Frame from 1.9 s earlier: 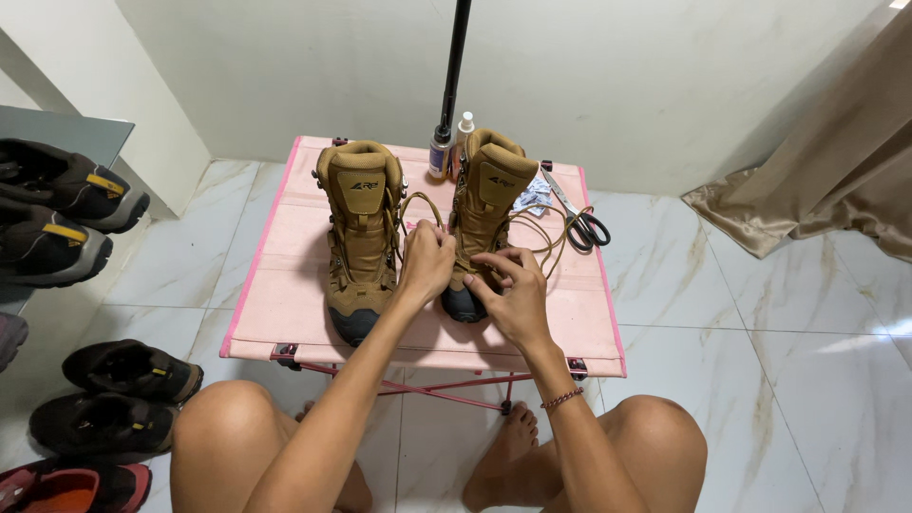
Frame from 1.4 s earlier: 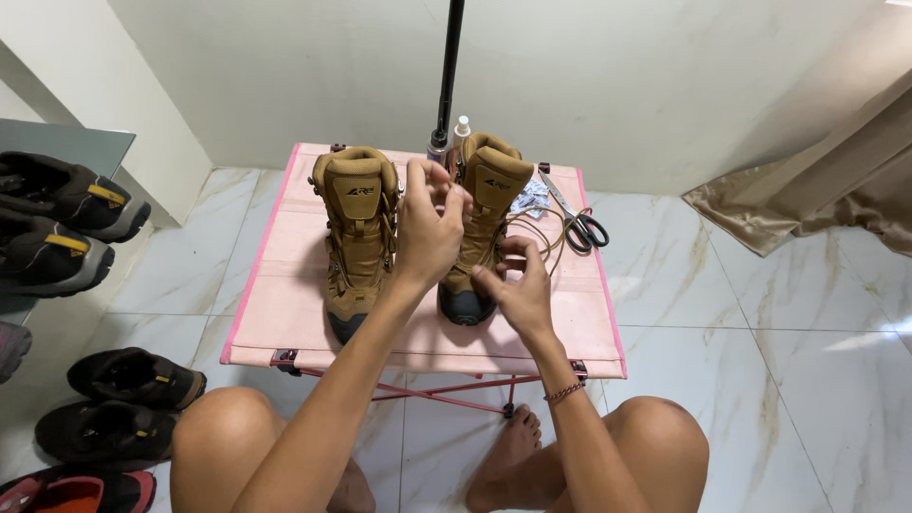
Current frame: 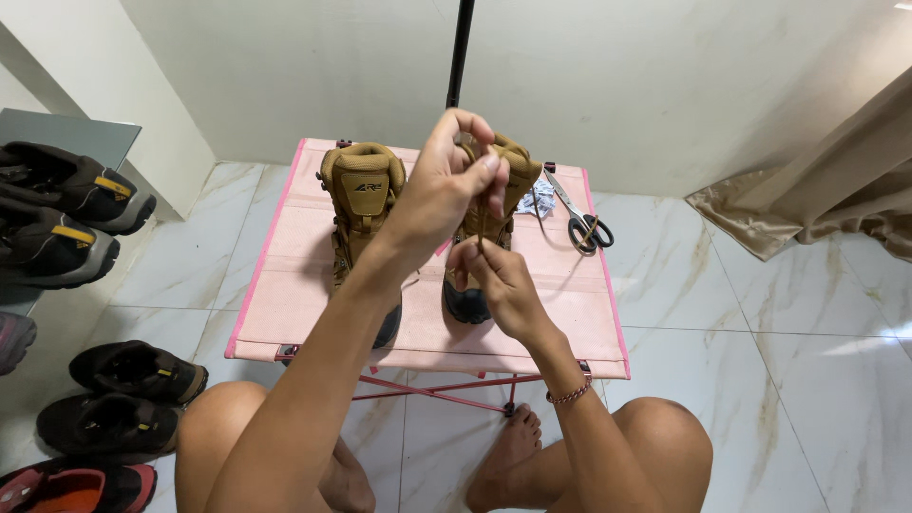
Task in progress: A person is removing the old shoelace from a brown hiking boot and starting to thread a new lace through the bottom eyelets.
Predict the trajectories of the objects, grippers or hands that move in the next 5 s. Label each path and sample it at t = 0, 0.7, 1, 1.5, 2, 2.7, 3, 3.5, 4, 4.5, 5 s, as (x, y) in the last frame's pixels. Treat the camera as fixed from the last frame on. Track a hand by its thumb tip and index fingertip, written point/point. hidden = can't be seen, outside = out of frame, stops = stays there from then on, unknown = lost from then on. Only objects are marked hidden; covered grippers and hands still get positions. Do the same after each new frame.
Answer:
brown shoelace: (480, 228) (492, 176) (460, 218) (471, 201) (476, 240) (444, 249) (456, 244) (486, 253) (483, 256) (508, 299) (506, 286)
left hand: (496, 158)/(496, 136) (495, 44)/(487, 27) (443, 92)/(438, 79) (402, 56)/(397, 36) (470, 121)/(439, 78) (449, 115)/(432, 107) (460, 129)/(447, 112) (487, 232)/(476, 248) (484, 245)/(471, 239) (316, 151)/(344, 120) (259, 134)/(283, 107)
right hand: (465, 244)/(446, 267) (501, 251)/(492, 281) (494, 327)/(482, 314) (520, 286)/(546, 319) (452, 261)/(450, 215) (455, 261)/(443, 283) (443, 264)/(440, 282) (485, 252)/(475, 241) (485, 257)/(479, 236) (617, 236)/(607, 228) (634, 237)/(640, 226)

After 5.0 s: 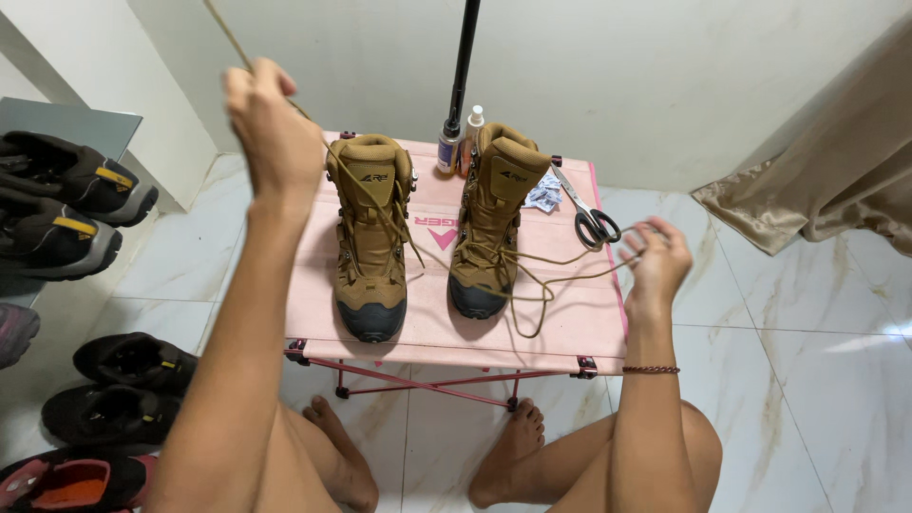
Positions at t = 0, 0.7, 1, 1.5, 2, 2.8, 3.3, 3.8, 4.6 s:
brown shoelace: (513, 278) (510, 291) (509, 247) (508, 260) (487, 268) (486, 266) (505, 255) stops
left hand: (264, 120)/(289, 92) (500, 347)/(500, 333) (422, 327)/(431, 331) (439, 264)/(461, 241) (469, 243)/(466, 245) (455, 244)/(463, 242) (494, 274)/(493, 268) (488, 268)/(490, 264) (489, 268)/(490, 265)
right hand: (643, 230)/(649, 219) (512, 315)/(516, 303) (617, 219)/(631, 221) (618, 255)/(603, 243) (490, 265)/(509, 244) (511, 260)/(504, 250) (519, 232)/(530, 227) (506, 239)/(519, 222) (510, 240)/(518, 227)

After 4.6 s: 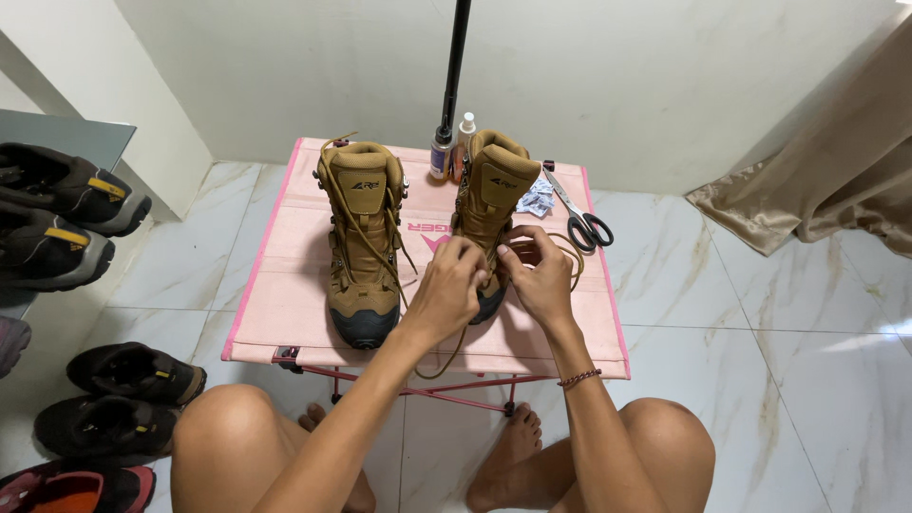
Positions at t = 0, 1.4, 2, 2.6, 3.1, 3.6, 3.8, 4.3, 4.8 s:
brown shoelace: (494, 259) (468, 273) (463, 259) (466, 264) (469, 271) (501, 264) (501, 262) (479, 270) (468, 271)
left hand: (482, 275)/(482, 273) (436, 247)/(444, 250) (446, 222)/(457, 227) (453, 244)/(455, 245) (451, 240)/(451, 243) (486, 281)/(489, 275) (482, 280)/(487, 273) (454, 257)/(452, 263) (440, 239)/(448, 250)
right hand: (502, 247)/(509, 234) (464, 281)/(473, 266) (458, 275)/(466, 253) (461, 283)/(477, 254) (470, 280)/(486, 263) (508, 243)/(508, 245) (507, 240)/(506, 248) (499, 259)/(506, 255) (479, 278)/(481, 266)

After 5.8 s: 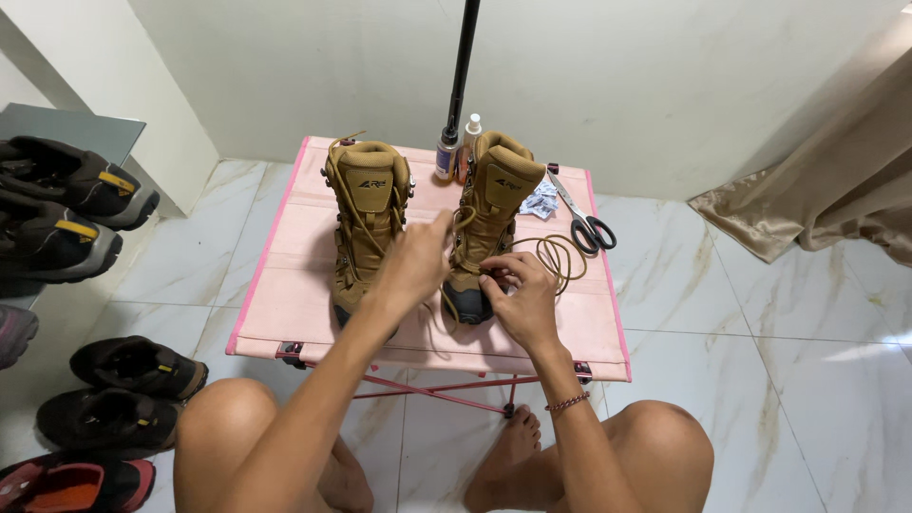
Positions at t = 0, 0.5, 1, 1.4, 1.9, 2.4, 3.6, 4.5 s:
brown shoelace: (482, 268) (480, 268) (475, 269) (466, 268) (504, 263) (506, 259) (473, 273) (495, 255)
left hand: (441, 250)/(453, 242) (440, 226)/(452, 228) (434, 275)/(460, 267) (458, 245)/(461, 245) (496, 281)/(493, 269) (476, 291)/(484, 280) (454, 256)/(460, 266) (449, 254)/(448, 259)
right hand: (483, 278)/(481, 262) (483, 278)/(479, 268) (483, 278)/(479, 267) (472, 277)/(471, 261) (507, 260)/(512, 254) (518, 236)/(515, 242) (475, 279)/(474, 269) (502, 254)/(506, 242)

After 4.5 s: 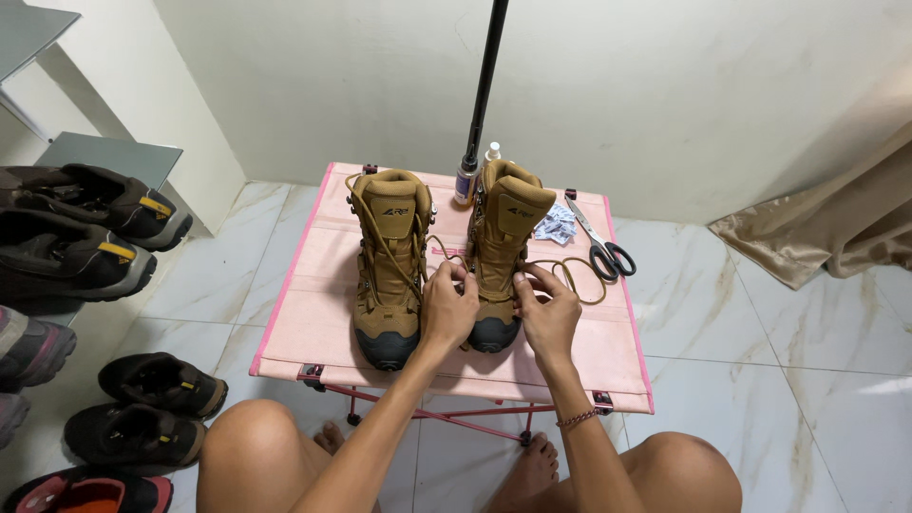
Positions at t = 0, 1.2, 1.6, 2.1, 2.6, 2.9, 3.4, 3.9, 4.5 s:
brown shoelace: (513, 278) (515, 265) (494, 252) (506, 239) (531, 180) (560, 135) (553, 67) (543, 56) (550, 101)
left hand: (468, 277)/(467, 281) (479, 260)/(485, 256) (490, 259)/(496, 261) (501, 239)/(511, 244) (525, 147)/(525, 177) (553, 69)/(550, 113) outside outside outside
right hand: (520, 277)/(524, 265) (521, 258)/(515, 256) (501, 259)/(497, 249) (515, 247)/(512, 230) (553, 159)/(530, 159) (591, 89)/(560, 96) outside outside outside

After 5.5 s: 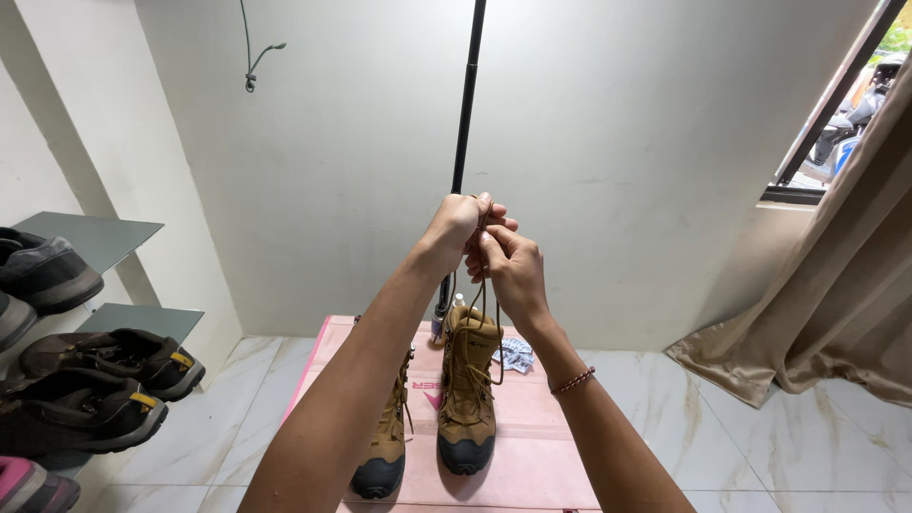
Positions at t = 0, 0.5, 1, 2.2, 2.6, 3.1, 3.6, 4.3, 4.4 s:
brown shoelace: (484, 278) (481, 207) (469, 196) (465, 250) (467, 323) (468, 375) (487, 327) (498, 370) (491, 370)
left hand: (485, 196)/(508, 213) (467, 106)/(493, 121) (452, 50)/(472, 66) (464, 134)/(471, 163) (440, 206)/(441, 215) (448, 354)/(453, 340) (451, 461)/(473, 423) (359, 409)/(377, 362) (411, 406)/(428, 380)
right hand: (484, 236)/(466, 243) (492, 230)/(472, 239) (486, 300)/(472, 315) (474, 403)/(470, 419) (503, 349)/(495, 362) (454, 357)/(454, 380) (552, 326)/(539, 330) (589, 388)/(609, 376) (561, 377)/(572, 344)

